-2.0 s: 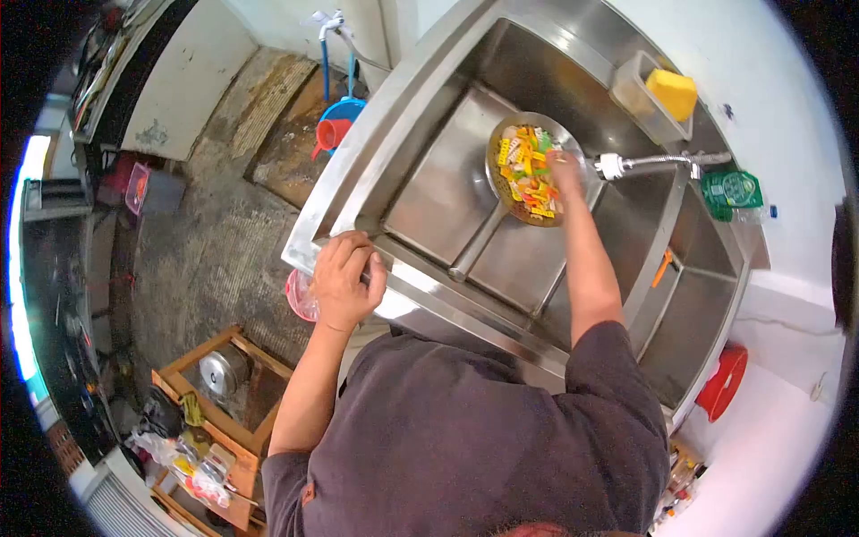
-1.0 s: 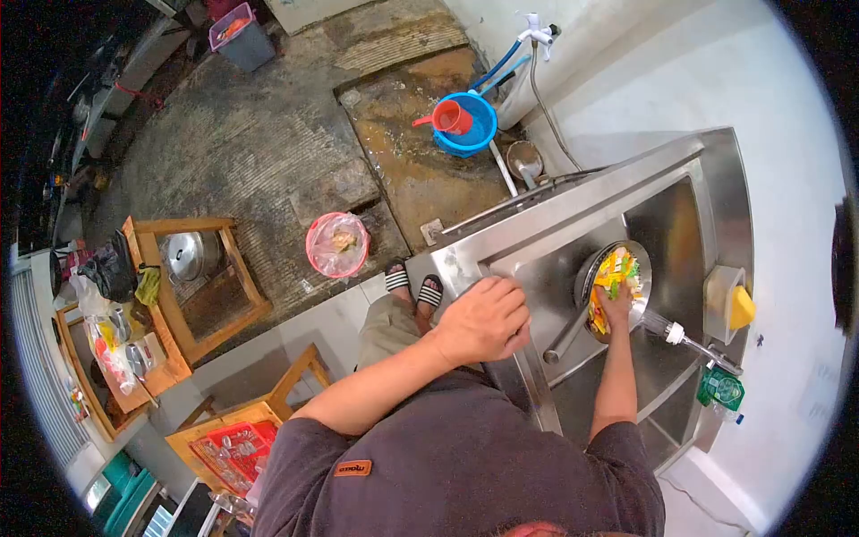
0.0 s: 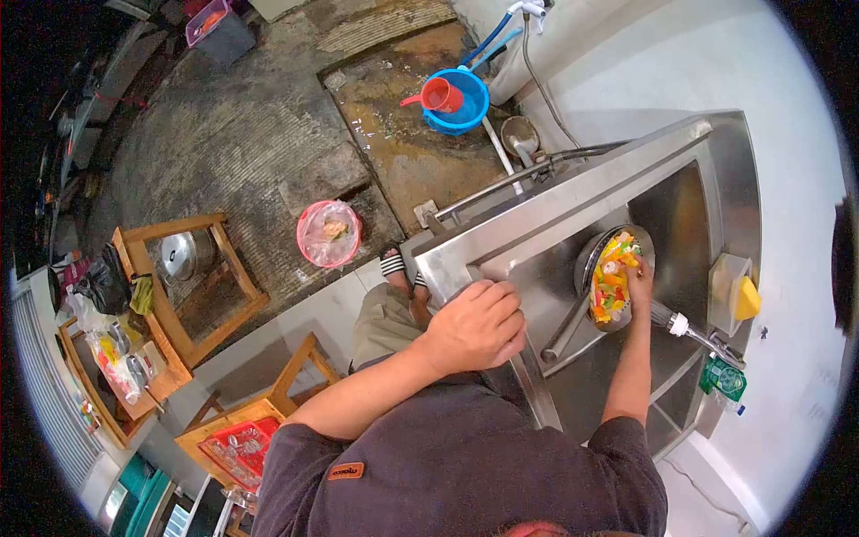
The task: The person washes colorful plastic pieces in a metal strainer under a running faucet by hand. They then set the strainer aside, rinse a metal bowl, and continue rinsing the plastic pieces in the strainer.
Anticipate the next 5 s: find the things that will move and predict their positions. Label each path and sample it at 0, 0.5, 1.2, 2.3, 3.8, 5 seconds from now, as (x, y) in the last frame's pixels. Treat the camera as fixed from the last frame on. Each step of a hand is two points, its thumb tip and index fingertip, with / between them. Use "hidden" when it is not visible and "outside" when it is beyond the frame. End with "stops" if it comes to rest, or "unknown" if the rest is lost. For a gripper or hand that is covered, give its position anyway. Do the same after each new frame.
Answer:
left hand: (522, 326)/(517, 316) (529, 330)/(529, 328) (538, 337)/(538, 339) (531, 336)/(530, 336) (541, 336)/(540, 336) (544, 339)/(543, 341)
right hand: (626, 268)/(635, 256) (627, 264)/(636, 255) (621, 275)/(635, 266) (601, 278)/(623, 272) (623, 266)/(635, 258) (601, 280)/(620, 277)

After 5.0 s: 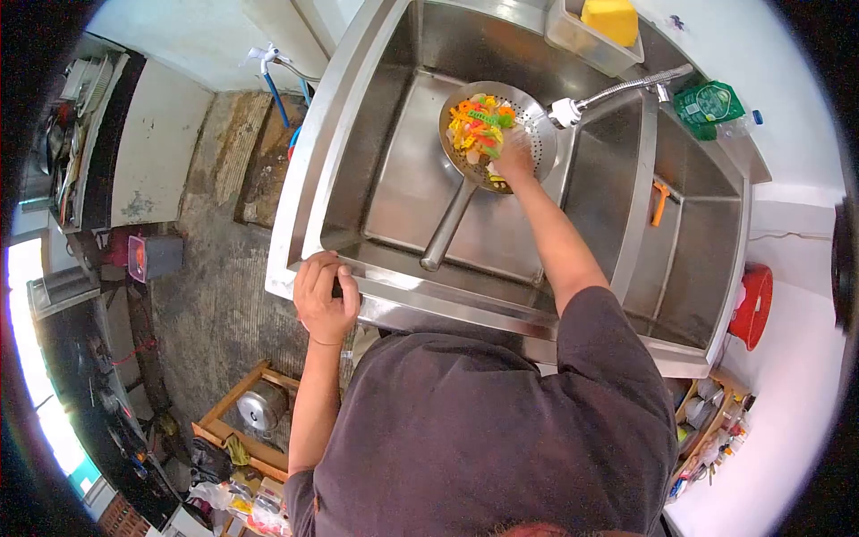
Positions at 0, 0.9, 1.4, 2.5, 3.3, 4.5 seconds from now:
right hand: (488, 154)/(505, 134) (498, 145)/(515, 116) (486, 143)/(500, 121) (460, 144)/(462, 121) (495, 129)/(503, 109) (513, 121)/(512, 122)

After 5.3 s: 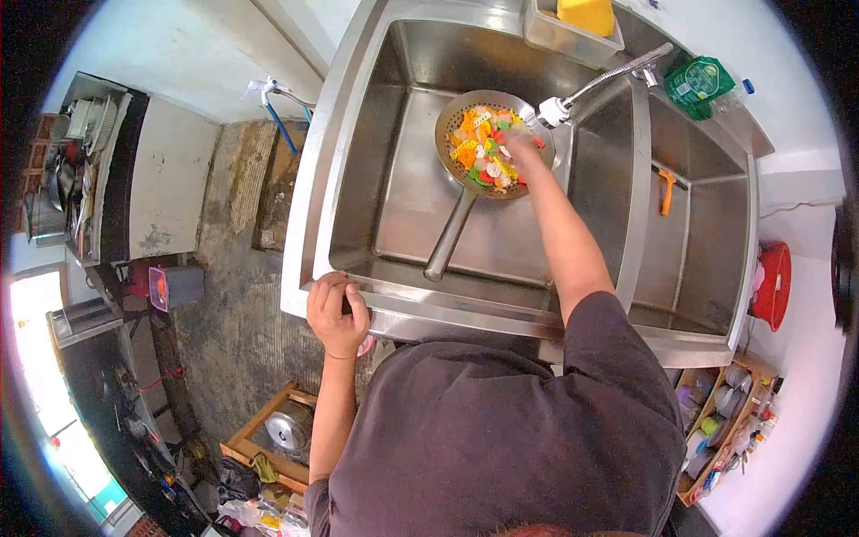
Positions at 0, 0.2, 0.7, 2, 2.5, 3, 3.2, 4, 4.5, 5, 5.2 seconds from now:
metal strainer with long handle: (493, 144) (493, 144) (493, 144) (494, 144) (488, 143) (475, 143) (485, 151) (480, 141) (472, 134) (467, 132) (464, 134)
colorful plastic pieces: (490, 148) (490, 148) (491, 148) (488, 155) (494, 143) (481, 142) (487, 155) (484, 147) (473, 140) stops
left hand: (348, 285)/(351, 287) (348, 286)/(350, 287) (349, 285)/(350, 287) (436, 251)/(422, 239) (472, 233)/(461, 239) (450, 248)/(438, 248) (454, 261)/(442, 259) (449, 257)/(438, 258) (447, 253)/(437, 253) (440, 251)/(430, 252) (437, 252)/(427, 253)
right hand: (500, 131)/(496, 132) (499, 152)/(502, 137) (491, 147)/(501, 130) (528, 146)/(530, 140) (492, 180)/(522, 143) (500, 125)/(511, 109) (478, 127)/(488, 106) (537, 123)/(531, 121) (496, 163)/(508, 126) (533, 153)/(531, 147) (594, 127)/(593, 124)

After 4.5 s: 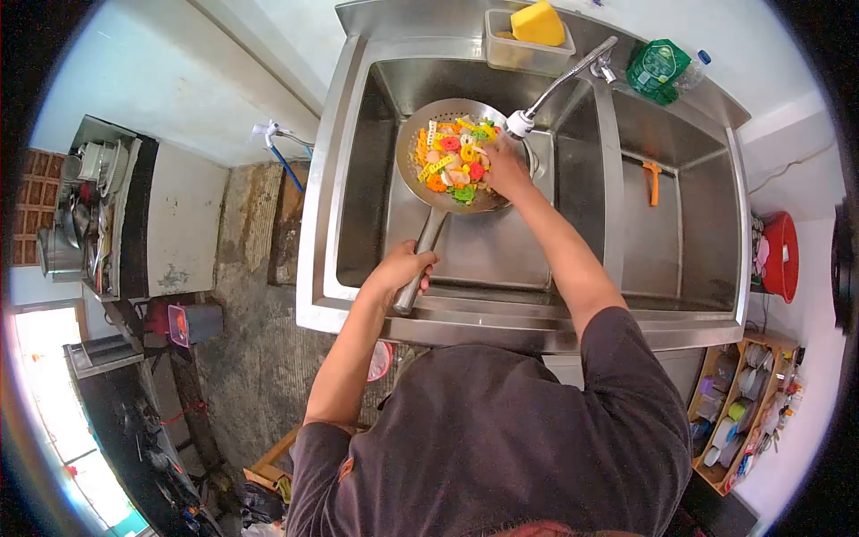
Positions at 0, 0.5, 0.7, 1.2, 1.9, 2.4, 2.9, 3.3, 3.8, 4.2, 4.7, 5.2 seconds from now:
metal strainer with long handle: (458, 156) (453, 154) (450, 156) (434, 156) (434, 154) (434, 145) (433, 140) stops
colorful plastic pieces: (455, 160) (454, 155) (452, 155) (445, 150) (454, 148) (467, 154) (463, 161) (449, 175) (450, 185) (449, 192) (455, 192) (477, 206)
metal bowl: (493, 160) (493, 160) (493, 160) (493, 160) (493, 160) (510, 171) (518, 186) (528, 223) (550, 231) (559, 242) (596, 245) (598, 235)
left hand: (438, 257)/(430, 259) (431, 256)/(423, 258) (428, 257)/(420, 259) (428, 264)/(421, 265) (437, 285)/(427, 286) (446, 303)/(435, 306) (450, 305)/(440, 308) (439, 311)/(431, 315) (441, 312)/(431, 316) (438, 318)/(428, 326) (444, 322)/(433, 324) (462, 338)/(451, 341)
right hand: (478, 177)/(484, 143) (507, 163)/(505, 158) (558, 130)/(558, 127) (610, 74)/(619, 74) (615, 84)/(606, 90) (526, 186)/(531, 186) (550, 177)/(551, 173) (550, 185)/(553, 173) (572, 208)/(562, 176) (590, 219)/(579, 190) (625, 234)/(631, 204) (635, 226)/(642, 199)

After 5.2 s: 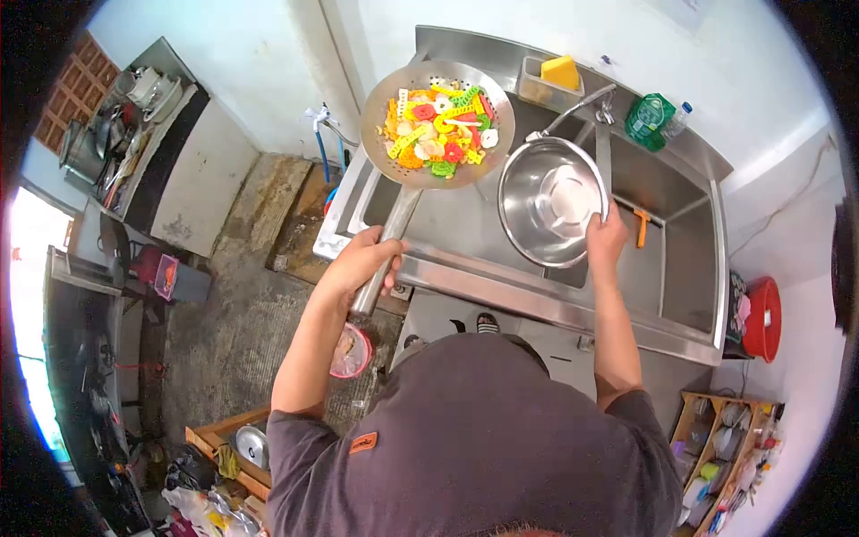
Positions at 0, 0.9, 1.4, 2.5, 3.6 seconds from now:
metal strainer with long handle: (438, 125) (444, 137) (454, 140) (434, 139) (421, 141)
colorful plastic pieces: (439, 129) (445, 145) (456, 145) (434, 143) (421, 146)
metal bowl: (553, 200) (526, 220) (549, 201) (609, 202) (590, 187)
left hand: (407, 244)/(397, 250) (423, 240)/(414, 245) (425, 239)/(417, 247) (411, 238)/(406, 244) (431, 246)/(432, 250)
right hand: (599, 216)/(606, 192) (559, 212)/(569, 209) (598, 200)/(596, 199) (654, 217)/(663, 219) (405, 219)/(411, 232)

